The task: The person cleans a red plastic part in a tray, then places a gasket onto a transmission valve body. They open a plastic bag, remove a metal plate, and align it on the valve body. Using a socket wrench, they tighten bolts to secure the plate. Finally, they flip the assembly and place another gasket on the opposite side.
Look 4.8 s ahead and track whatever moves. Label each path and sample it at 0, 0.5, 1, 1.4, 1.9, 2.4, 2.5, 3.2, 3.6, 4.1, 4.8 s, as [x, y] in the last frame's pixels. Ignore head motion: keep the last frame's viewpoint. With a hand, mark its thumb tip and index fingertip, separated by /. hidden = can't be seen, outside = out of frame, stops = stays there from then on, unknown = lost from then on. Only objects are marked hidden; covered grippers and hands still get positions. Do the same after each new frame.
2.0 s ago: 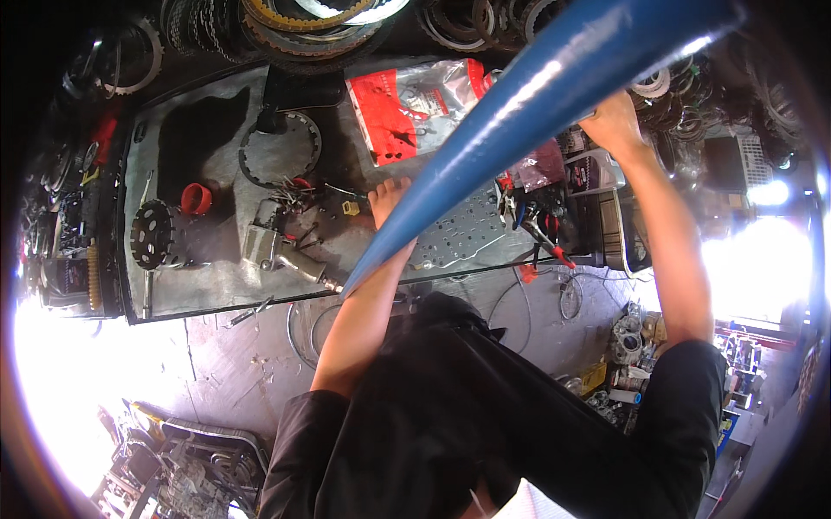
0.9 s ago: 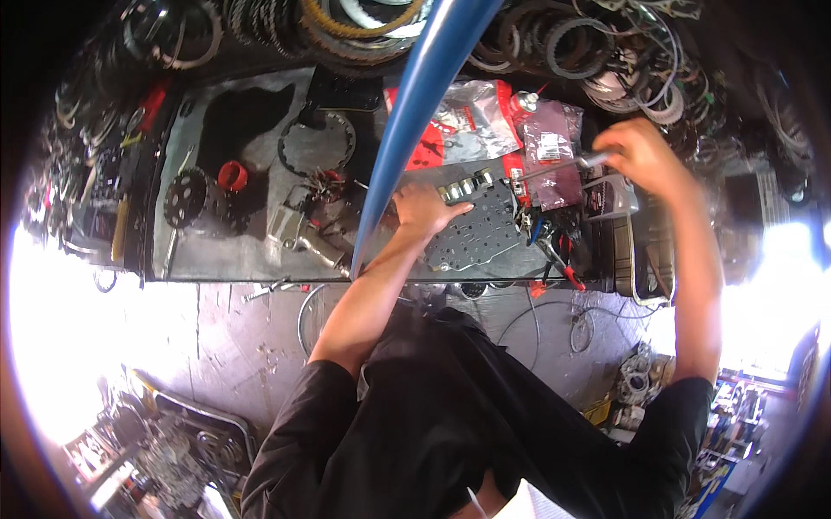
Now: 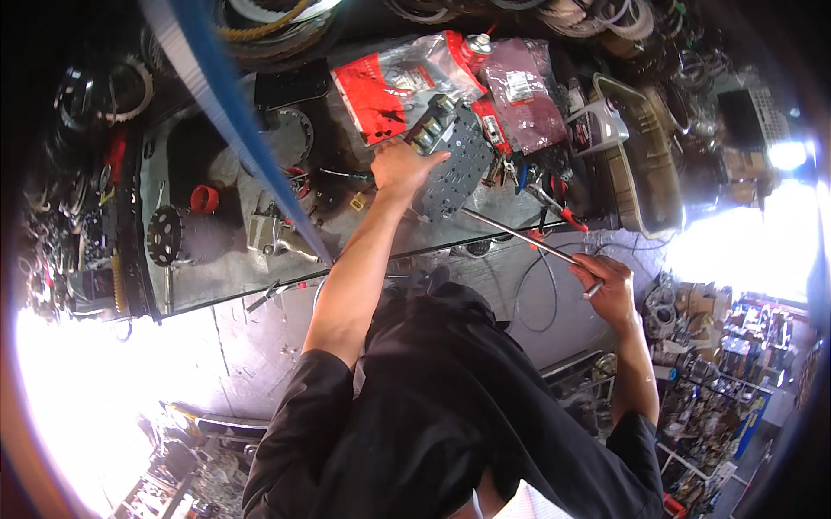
T-handle socket wrench: [532, 243] [522, 258] [529, 250] [521, 248] [522, 253] [520, 253] [518, 255] [583, 159] [573, 127] [567, 126] [563, 124]
left hand: [446, 159]/[395, 147] [440, 160]/[388, 159] [442, 164]/[394, 159] [442, 165]/[403, 148] [445, 167]/[399, 151] [444, 170]/[399, 159] [444, 171]/[399, 160] [440, 167]/[398, 147] [442, 170]/[395, 148] [443, 170]/[396, 149] [446, 178]/[410, 153]
right hand: [571, 271]/[577, 255] [550, 289]/[557, 274] [555, 278]/[558, 261] [549, 269]/[560, 269] [561, 263]/[571, 286] [568, 265]/[578, 288] [568, 266]/[576, 288] [611, 199]/[620, 189] [598, 153]/[608, 147] [591, 152]/[602, 143] [603, 138]/[608, 145]

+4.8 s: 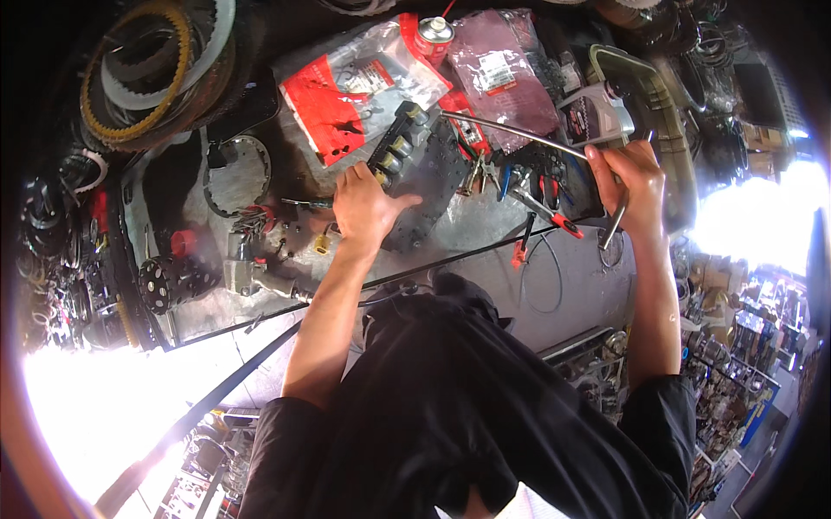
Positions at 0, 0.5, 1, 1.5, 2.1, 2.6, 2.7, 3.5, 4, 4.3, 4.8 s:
dark valve body with solenoids: [410, 175] [414, 177] [411, 174] [413, 181] [399, 175] [377, 195] [371, 198] [329, 249] [319, 245] [336, 245] [439, 162]
T-handle socket wrench: [539, 139] [540, 145] [571, 177] [523, 193] [505, 186] stops
silver channelled valve plate: hidden hidden [544, 75] [544, 75] [544, 75] [534, 72] [535, 69] [532, 71] [525, 51] [524, 49] [603, 145]
pink plastic bag: [501, 78] [501, 78] [501, 78] [501, 78] [499, 74] [479, 59] stops
left hand: [412, 195]/[368, 174] [414, 197]/[368, 177] [410, 199]/[362, 171] [403, 206]/[363, 179] [397, 214]/[353, 200] [375, 241]/[335, 214] [369, 248]/[332, 219] [329, 305]/[301, 280] [316, 302]/[289, 284] [334, 299]/[310, 272] [419, 190]/[387, 172]
right hand: [596, 149]/[603, 158] [602, 155]/[616, 179] [602, 208]/[615, 202] [546, 224]/[540, 208] [515, 115]/[529, 108] [522, 92]/[527, 99] [522, 86]/[525, 94] [535, 63]/[548, 79] [520, 42]/[526, 46] [521, 37]/[535, 48] [621, 141]/[634, 135]

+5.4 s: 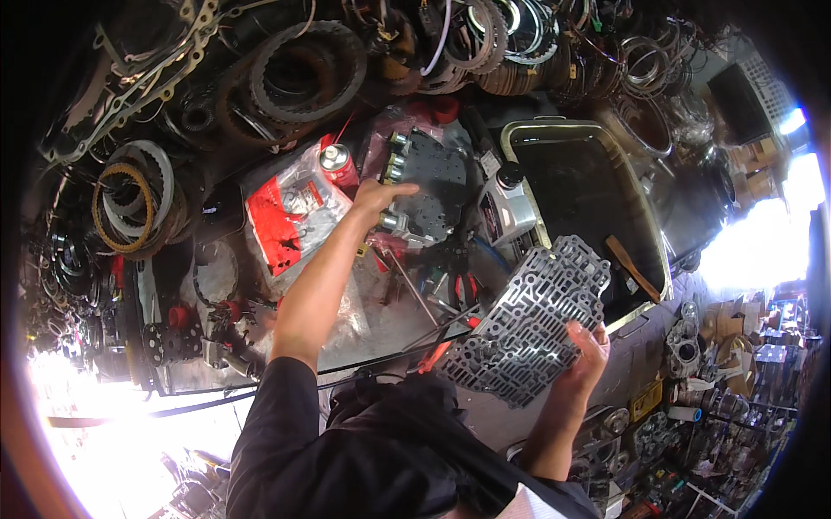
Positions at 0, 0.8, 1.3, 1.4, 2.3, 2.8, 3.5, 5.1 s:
dark valve body with solenoids: [428, 186] [406, 181] stops
silver channelled valve plate: [530, 322] [419, 290] [287, 315] [285, 312] [245, 332] [190, 342] [204, 362] [214, 354]
red plastic cap: [426, 109] [426, 109] [426, 109] [426, 109] [396, 144] [337, 308] [314, 339] [314, 339]
red plastic cap: [316, 274] [316, 274] [316, 274] [316, 274] [316, 274] [316, 274] [314, 274] [369, 292]
red plastic cap: [294, 301] [294, 301] [294, 301] [294, 301] [294, 301] [294, 301] [294, 301] [325, 291]
left hand: [415, 190]/[408, 188] [301, 294]/[346, 275] [285, 339]/[275, 309] [280, 342]/[272, 316] [241, 380]/[244, 357] [199, 375]/[203, 355] [215, 386]/[212, 365] [221, 374]/[220, 356]
right hand: [579, 329]/[581, 305] [482, 287]/[473, 263] [365, 331]/[361, 290] [390, 293]/[376, 264] [413, 165]/[411, 155] [365, 316]/[361, 310] [334, 281]/[330, 273] [346, 318]/[333, 307]

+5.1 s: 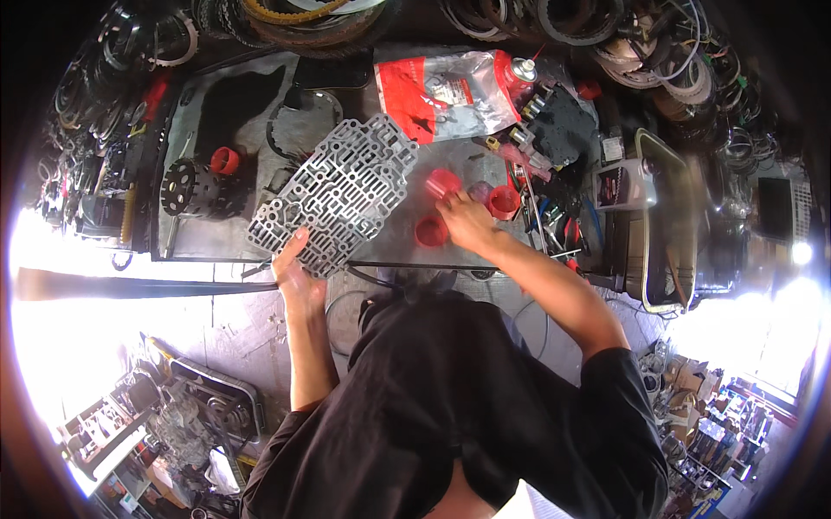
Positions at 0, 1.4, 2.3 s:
silver channelled valve plate: [335, 196] [393, 200] [417, 196]
left hand: [305, 232]/[304, 210] [361, 215]/[357, 202] [356, 176]/[370, 194]
right hand: [449, 219]/[439, 203] [467, 198]/[465, 203] [472, 162]/[471, 172]

